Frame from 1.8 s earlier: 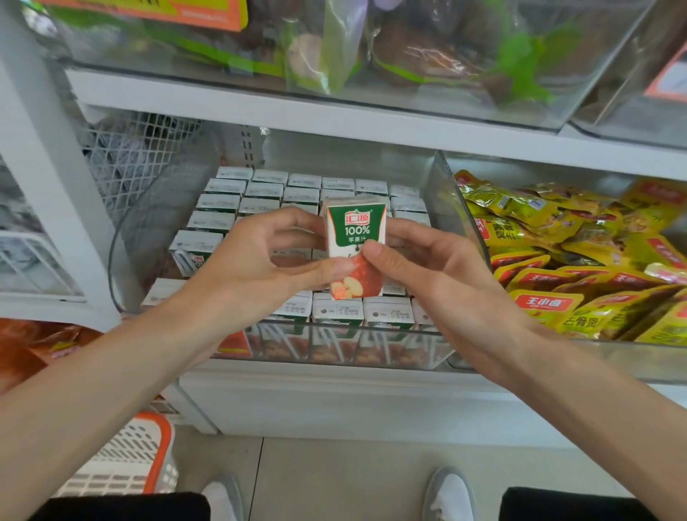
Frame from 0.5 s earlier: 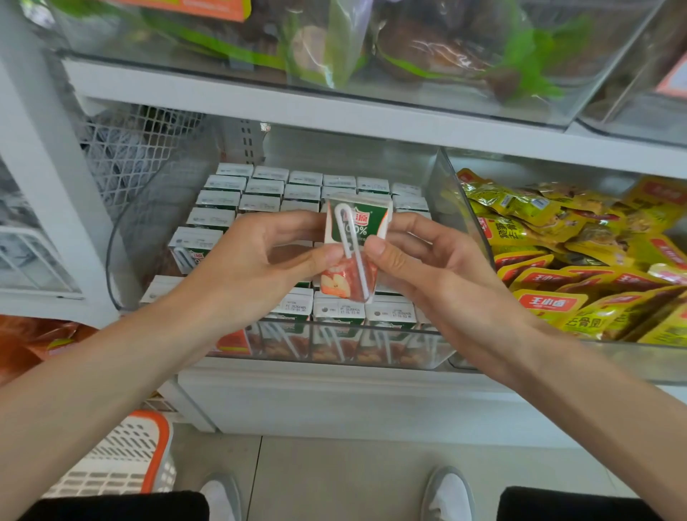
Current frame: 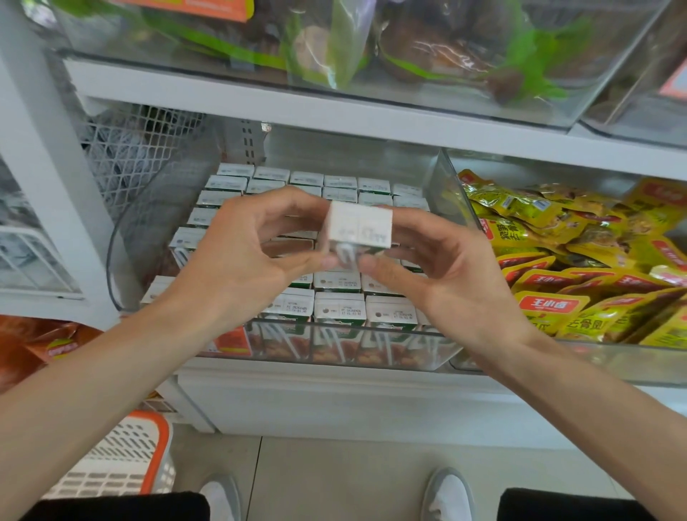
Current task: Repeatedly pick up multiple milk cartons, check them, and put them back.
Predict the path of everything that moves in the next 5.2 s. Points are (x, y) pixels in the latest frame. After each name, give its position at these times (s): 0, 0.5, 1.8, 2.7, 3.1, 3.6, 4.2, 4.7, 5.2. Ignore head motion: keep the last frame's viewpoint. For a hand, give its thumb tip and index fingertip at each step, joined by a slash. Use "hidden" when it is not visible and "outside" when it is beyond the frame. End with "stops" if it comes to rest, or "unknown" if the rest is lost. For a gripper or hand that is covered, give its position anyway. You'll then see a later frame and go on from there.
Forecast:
small green and white apple juice carton: (356, 234) (369, 251) (349, 251) (282, 235) (178, 229) (158, 226) (176, 267) hidden hidden
left hand: (343, 265)/(341, 216) (335, 231)/(360, 201) (349, 286)/(357, 221) (270, 274)/(288, 207) (165, 186)/(186, 149) (193, 202)/(199, 177) (195, 296)/(198, 287) (198, 274)/(200, 274) (196, 270)/(206, 262)
right hand: (367, 265)/(366, 218) (387, 230)/(365, 239) (354, 295)/(361, 230) (314, 238)/(318, 215) (220, 216)/(224, 192) (192, 208)/(198, 186) (199, 270)/(192, 263) (198, 244)/(210, 232) (201, 248)/(212, 238)

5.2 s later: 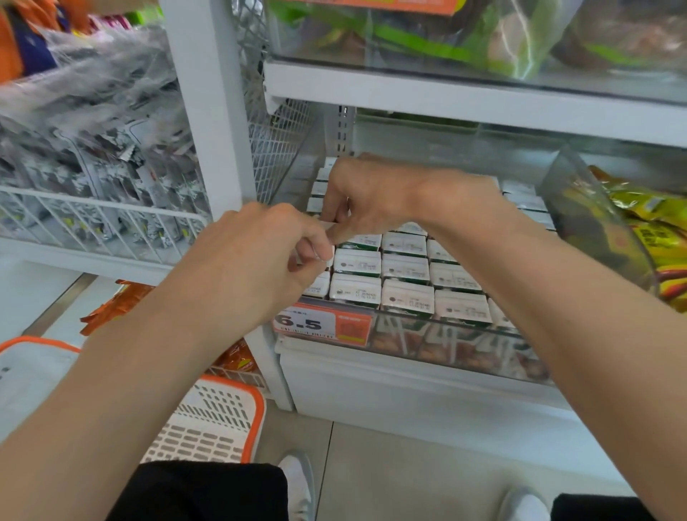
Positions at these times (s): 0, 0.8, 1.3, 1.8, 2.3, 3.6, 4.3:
small green and white apple juice carton: (325, 228) (413, 224) (503, 269) (516, 271) (512, 266) (504, 264) (500, 256)
left hand: (327, 260)/(336, 253) (412, 236)/(378, 205) (484, 261)/(488, 240) (496, 276)/(508, 250) (482, 264)/(482, 241) (486, 276)/(493, 245) (463, 259)/(467, 239)
right hand: (320, 239)/(326, 230) (437, 179)/(422, 177) (528, 260)/(515, 243) (542, 253)/(507, 259) (532, 258)/(512, 253) (527, 272)/(504, 248) (528, 260)/(485, 258)

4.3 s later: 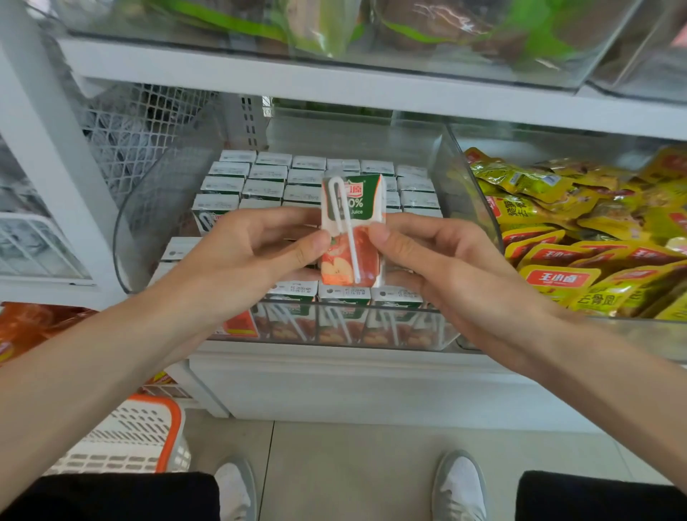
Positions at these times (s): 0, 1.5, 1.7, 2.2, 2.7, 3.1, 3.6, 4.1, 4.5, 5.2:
small green and white apple juice carton: (352, 231) (347, 231) (357, 228) (360, 221) (359, 231) (339, 224) (251, 201) (186, 183) (191, 216) (198, 224)
left hand: (326, 238)/(338, 219) (332, 244)/(330, 205) (346, 263)/(347, 216) (342, 227)/(338, 172) (332, 220)/(343, 174) (358, 273)/(319, 211) (295, 244)/(269, 199) (213, 274)/(218, 248) (209, 269)/(221, 257) (216, 274)/(218, 266)
right hand: (380, 233)/(352, 235) (377, 235)/(366, 227) (362, 267)/(362, 225) (377, 225)/(384, 188) (377, 216)/(379, 199) (328, 247)/(336, 206) (249, 223)/(249, 176) (214, 181)/(207, 145) (209, 230)/(198, 207) (251, 235)/(258, 217)

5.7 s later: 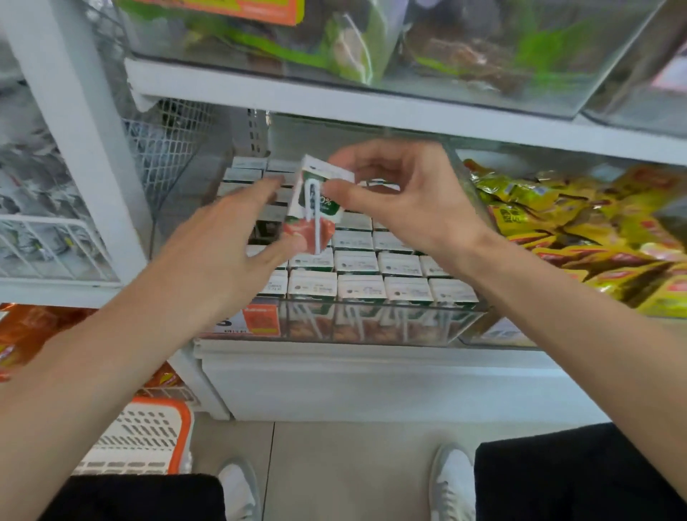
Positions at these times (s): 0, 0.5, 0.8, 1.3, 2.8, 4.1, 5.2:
small green and white apple juice carton: (317, 205) (386, 238) (385, 240) (383, 244) (382, 232) (378, 251) (392, 232)
left hand: (314, 239)/(295, 182) (361, 243)/(372, 231) (348, 245)/(373, 237) (378, 250)/(388, 229) (362, 233)/(368, 215) (377, 268)/(364, 228) (379, 235)/(373, 175)
right hand: (335, 191)/(336, 177) (410, 251)/(413, 232) (411, 251)/(409, 243) (385, 270)/(375, 242) (394, 243)/(393, 239) (395, 271)/(396, 231) (405, 229)/(409, 205)

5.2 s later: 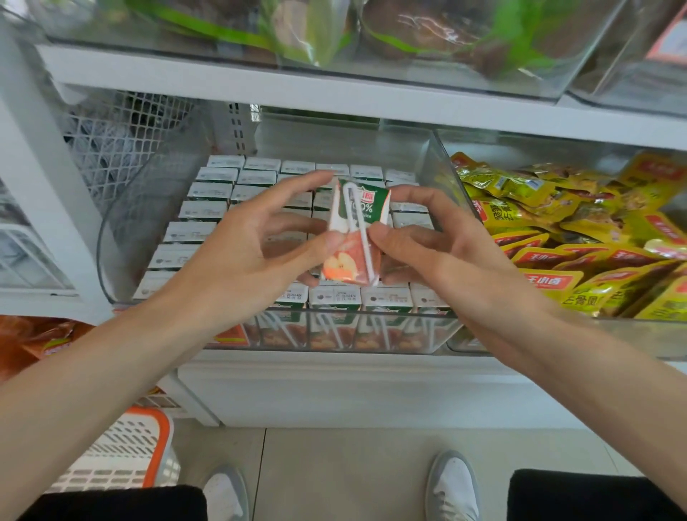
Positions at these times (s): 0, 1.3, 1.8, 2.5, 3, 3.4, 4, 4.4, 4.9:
small green and white apple juice carton: (355, 232) (373, 234) (348, 230) (242, 197) (224, 224) (227, 234) stops
small green and white apple juice carton: hidden hidden hidden hidden hidden (285, 237) (284, 229) (336, 219) (365, 247)
left hand: (342, 236)/(339, 170) (377, 277)/(375, 195) (334, 272)/(348, 220) (230, 269)/(214, 239) (230, 264)/(218, 254) (228, 262)/(224, 254) (260, 263)/(256, 245) (333, 231)/(340, 197) (355, 239)/(360, 213)
right hand: (376, 229)/(384, 203) (398, 212)/(369, 217) (337, 263)/(354, 185) (257, 189)/(267, 166) (235, 242)/(239, 215) (276, 242)/(278, 230) (291, 237)/(298, 219) (354, 215)/(357, 189) (405, 265)/(408, 248)

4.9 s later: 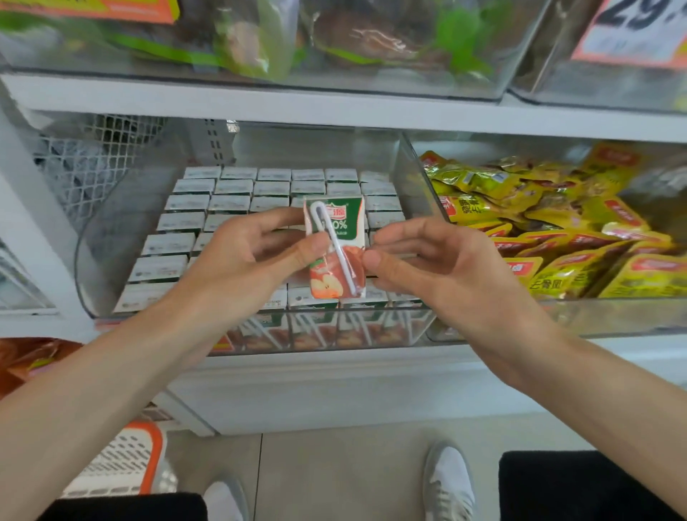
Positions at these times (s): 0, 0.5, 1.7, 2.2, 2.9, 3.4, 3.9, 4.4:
small green and white apple juice carton: (336, 247) (338, 256) (325, 240) (325, 238) (312, 244) (329, 230) (331, 230) (340, 243)
left hand: (325, 240)/(330, 215) (309, 254)/(327, 232) (311, 258)/(311, 229) (307, 246)/(311, 221) (327, 249)/(308, 214) (322, 254)/(314, 202) (319, 261)/(316, 216) (323, 270)/(342, 200)
right hand: (373, 262)/(378, 246) (370, 270)/(366, 266) (350, 243)/(344, 237) (346, 239)/(349, 242) (332, 252)/(321, 233) (338, 270)/(336, 225) (340, 258)/(345, 205) (355, 215)/(340, 225)

